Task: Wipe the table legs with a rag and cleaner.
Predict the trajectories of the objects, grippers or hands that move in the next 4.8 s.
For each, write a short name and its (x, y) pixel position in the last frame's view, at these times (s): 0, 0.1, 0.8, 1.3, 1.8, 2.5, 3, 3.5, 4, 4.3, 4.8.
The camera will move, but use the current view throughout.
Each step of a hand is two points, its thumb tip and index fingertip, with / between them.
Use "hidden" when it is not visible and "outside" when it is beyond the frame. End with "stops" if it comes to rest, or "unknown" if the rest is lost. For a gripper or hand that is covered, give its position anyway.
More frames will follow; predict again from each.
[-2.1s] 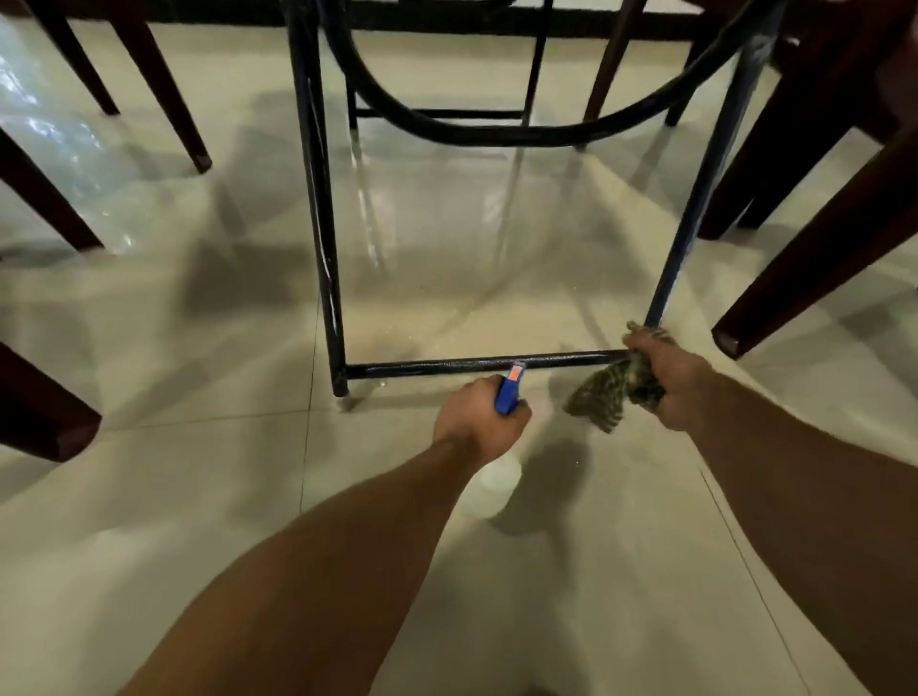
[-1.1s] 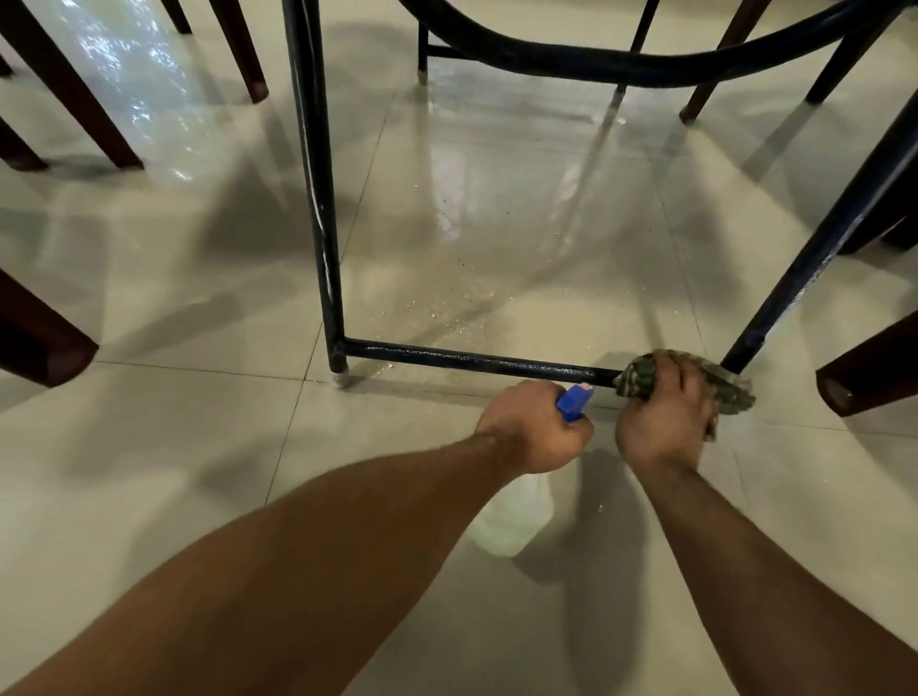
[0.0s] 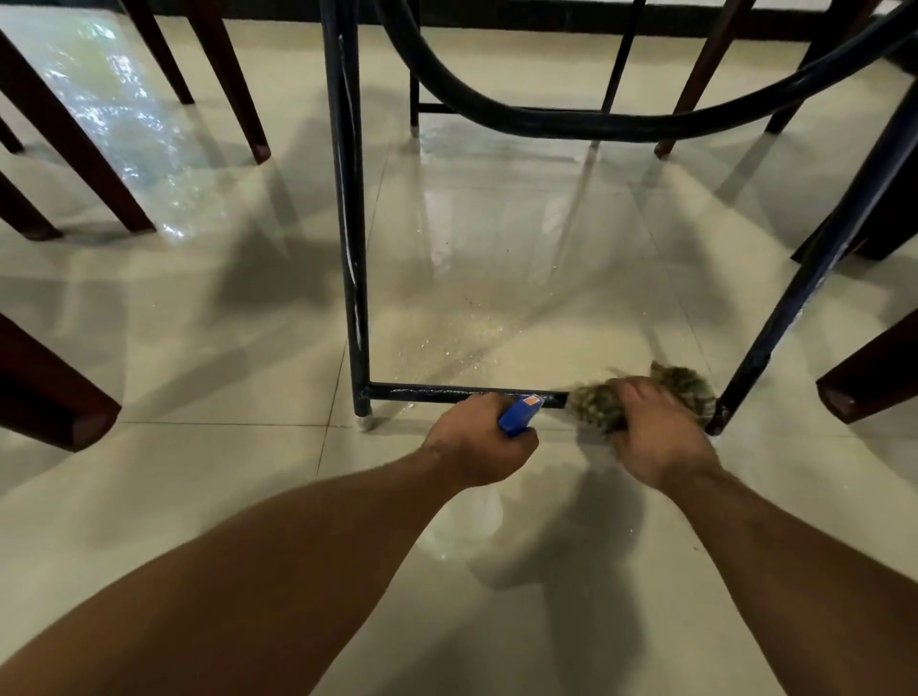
spray bottle with blue nozzle: (476, 499) (469, 502) (388, 504) (349, 502) (296, 504) (295, 388) (283, 316) (279, 412) (304, 436) (289, 461) (284, 508)
green checked rag: (638, 397) (680, 401) (538, 397) (493, 384) (411, 399) (400, 381) (273, 38) (311, 30) (335, 237) (327, 239) (335, 381)
left hand: (526, 428)/(509, 435) (523, 431)/(505, 439) (444, 423)/(430, 431) (403, 416)/(392, 422) (341, 410)/(331, 422) (319, 382)/(310, 393) (303, 304)/(286, 329) (299, 297)/(286, 321) (334, 328)/(317, 350) (320, 357)/(317, 377) (318, 414)/(312, 425)
right hand: (622, 430)/(617, 386) (643, 425)/(660, 393) (530, 429)/(546, 374) (487, 407)/(509, 383) (392, 437)/(408, 364) (429, 363)/(427, 352) (309, 112)/outside (346, 92)/outside (387, 263)/(313, 218) (375, 275)/(322, 221) (342, 384)/(334, 362)

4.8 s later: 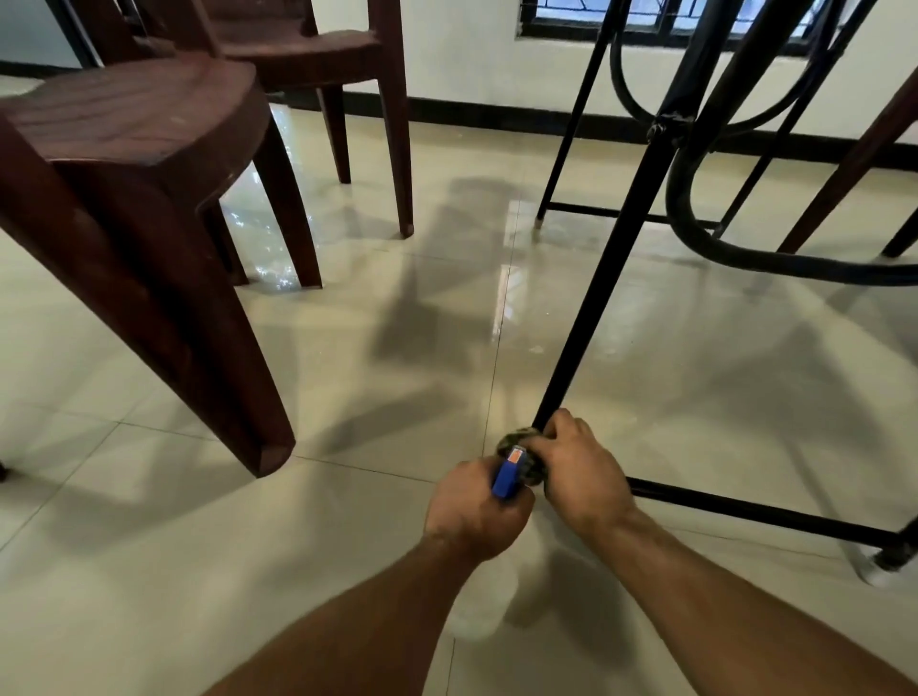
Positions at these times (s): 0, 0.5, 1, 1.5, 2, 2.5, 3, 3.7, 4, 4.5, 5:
spray bottle with blue nozzle: (488, 571) (464, 583) (473, 574) (537, 593) (654, 606) (842, 650) (877, 623) outside outside outside outside
green checked rag: (525, 453) (513, 472) (525, 490) (663, 513) (715, 542) (915, 601) outside outside outside outside outside
left hand: (523, 484)/(512, 494) (499, 491)/(488, 505) (507, 484)/(495, 498) (582, 514)/(566, 523) (700, 527)/(684, 536) (882, 579)/(876, 584) outside outside outside outside outside
right hand: (534, 457)/(522, 435) (523, 478)/(510, 459) (528, 504)/(525, 479) (683, 527)/(699, 513) (735, 531)/(713, 506) outside outside outside outside outside outside

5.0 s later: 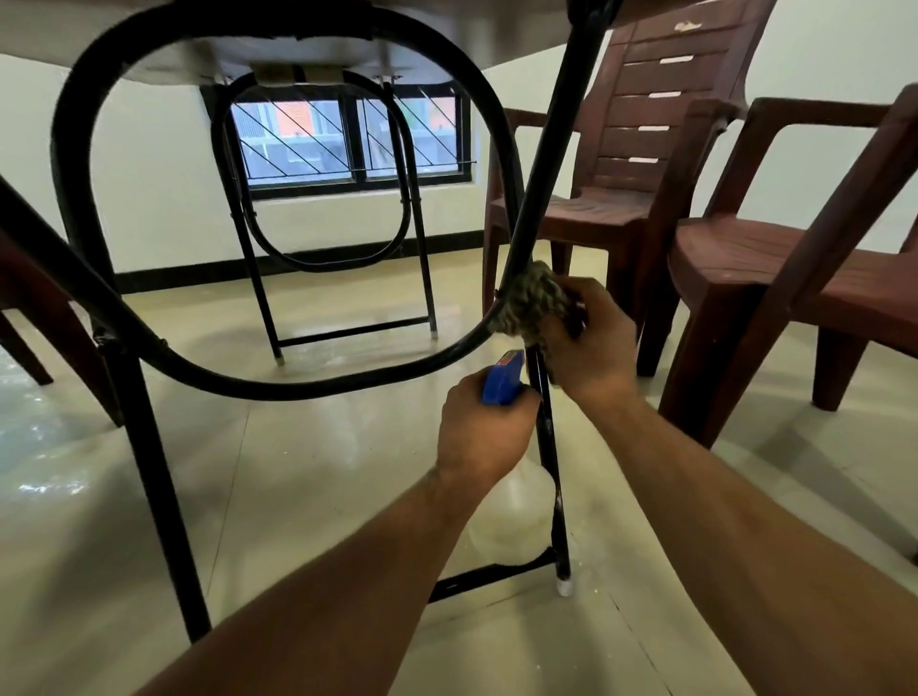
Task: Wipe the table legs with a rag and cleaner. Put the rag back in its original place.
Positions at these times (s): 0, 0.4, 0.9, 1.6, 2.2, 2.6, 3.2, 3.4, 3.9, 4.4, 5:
spray bottle with blue nozzle: (509, 491) (497, 511) (486, 538) (497, 606) (474, 639) (459, 641) outside (516, 629) outside hidden hidden
green checked rag: (531, 303) (518, 300) (535, 435) (558, 548) (522, 481) (536, 519) (576, 574) (602, 601) outside hidden hidden
left hand: (524, 395)/(518, 406) (506, 418)/(498, 430) (498, 445)/(491, 460) (510, 519)/(500, 530) (493, 543)/(481, 556) (482, 543)/(469, 556) (519, 622)/(495, 636) (535, 627)/(504, 655) outside unknown
right hand: (540, 315)/(549, 289) (511, 328)/(516, 293) (532, 462)/(527, 436) (563, 557)/(565, 547) (528, 496)/(527, 474) (558, 559)/(539, 530) (581, 592)/(585, 582) (613, 609)/(605, 594) unknown

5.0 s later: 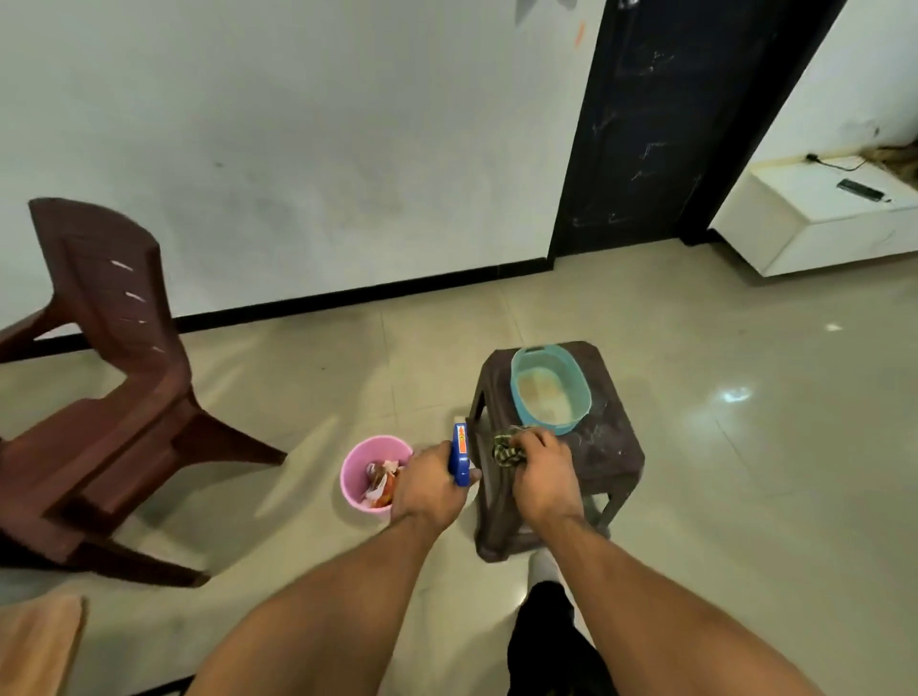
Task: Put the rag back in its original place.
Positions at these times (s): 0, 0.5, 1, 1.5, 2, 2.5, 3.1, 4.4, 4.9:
spray bottle with blue nozzle: (460, 465) (543, 352) (551, 359) (546, 365) stops
green checked rag: (509, 449) (582, 361) (566, 375) (576, 364) (568, 368) (571, 381) (577, 390) (524, 457) (504, 468)
left hand: (480, 467)/(463, 466) (563, 343)/(544, 339) (555, 355)/(553, 351) (544, 362)/(537, 365) (535, 360)/(539, 373) (586, 384)/(550, 373) (576, 379)/(552, 361) (533, 449)/(527, 450) (499, 435)/(517, 439)
right hand: (529, 466)/(512, 437) (595, 378)/(579, 360) (580, 390)/(563, 377) (597, 381)/(582, 365) (589, 369)/(590, 366) (579, 359)/(570, 361) (585, 341)/(561, 342) (540, 443)/(523, 428) (528, 440)/(541, 450)

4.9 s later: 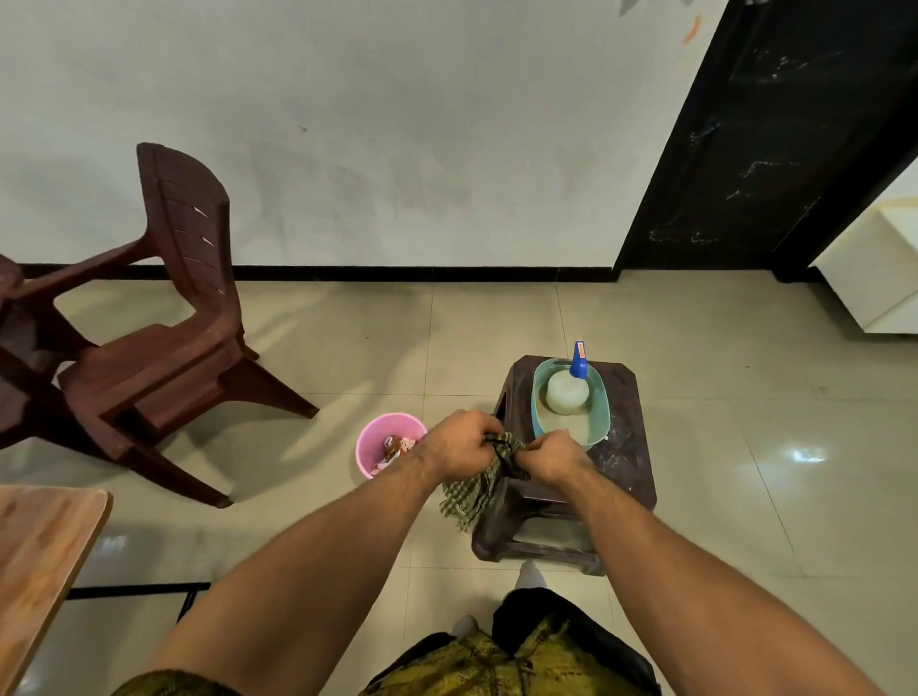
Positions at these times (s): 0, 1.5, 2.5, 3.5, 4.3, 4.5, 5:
green checked rag: (480, 481) (503, 462) (481, 467) (582, 372) (561, 474) (561, 460) (592, 431)
left hand: (482, 447)/(498, 456) (513, 420)/(514, 439) (500, 423)/(497, 446) (520, 279)/(559, 320) (518, 476)/(524, 436) (531, 444)/(533, 439) (574, 411)/(591, 429)
right hand: (514, 458)/(525, 472) (590, 475)/(567, 452) (507, 493)/(498, 469) (671, 279)/(626, 301) (579, 488)/(591, 450) (595, 474)/(597, 461) (568, 461)/(556, 443)

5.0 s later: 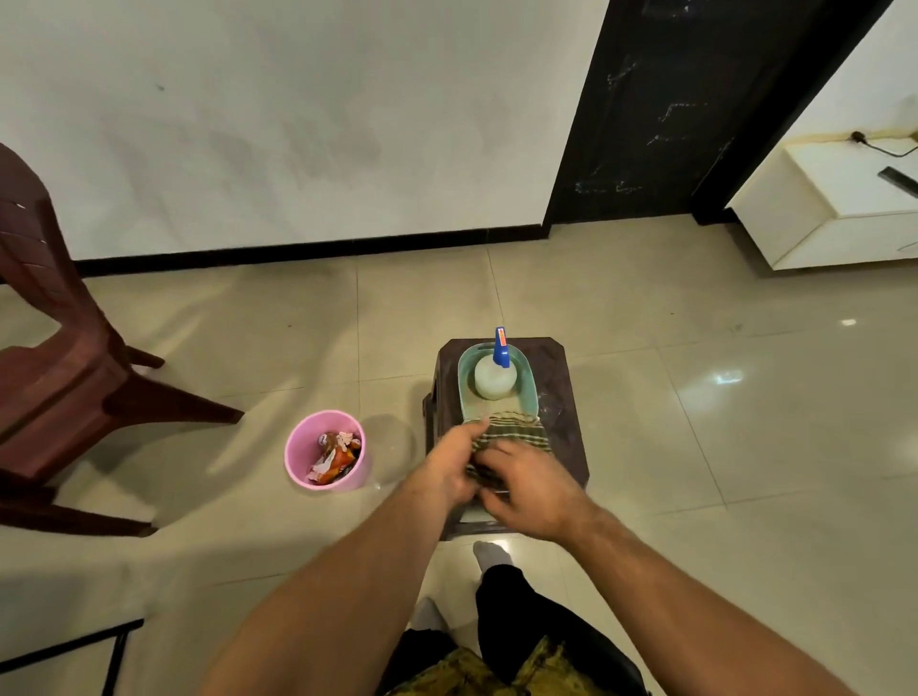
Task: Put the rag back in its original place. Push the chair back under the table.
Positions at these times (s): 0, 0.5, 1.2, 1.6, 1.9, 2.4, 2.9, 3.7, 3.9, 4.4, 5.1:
green checked rag: (511, 438) (511, 417) (503, 405) (505, 425) (505, 425) (505, 425) hidden hidden hidden hidden hidden
left hand: (490, 420)/(511, 434) (499, 411)/(509, 408) (486, 419)/(474, 412) (486, 450)/(468, 451) (464, 471)/(441, 450) outside outside unknown
right hand: (482, 486)/(470, 464) (530, 410)/(523, 414) (525, 418)/(531, 400) (537, 436)/(544, 437) (500, 453)/(497, 421) outside outside unknown

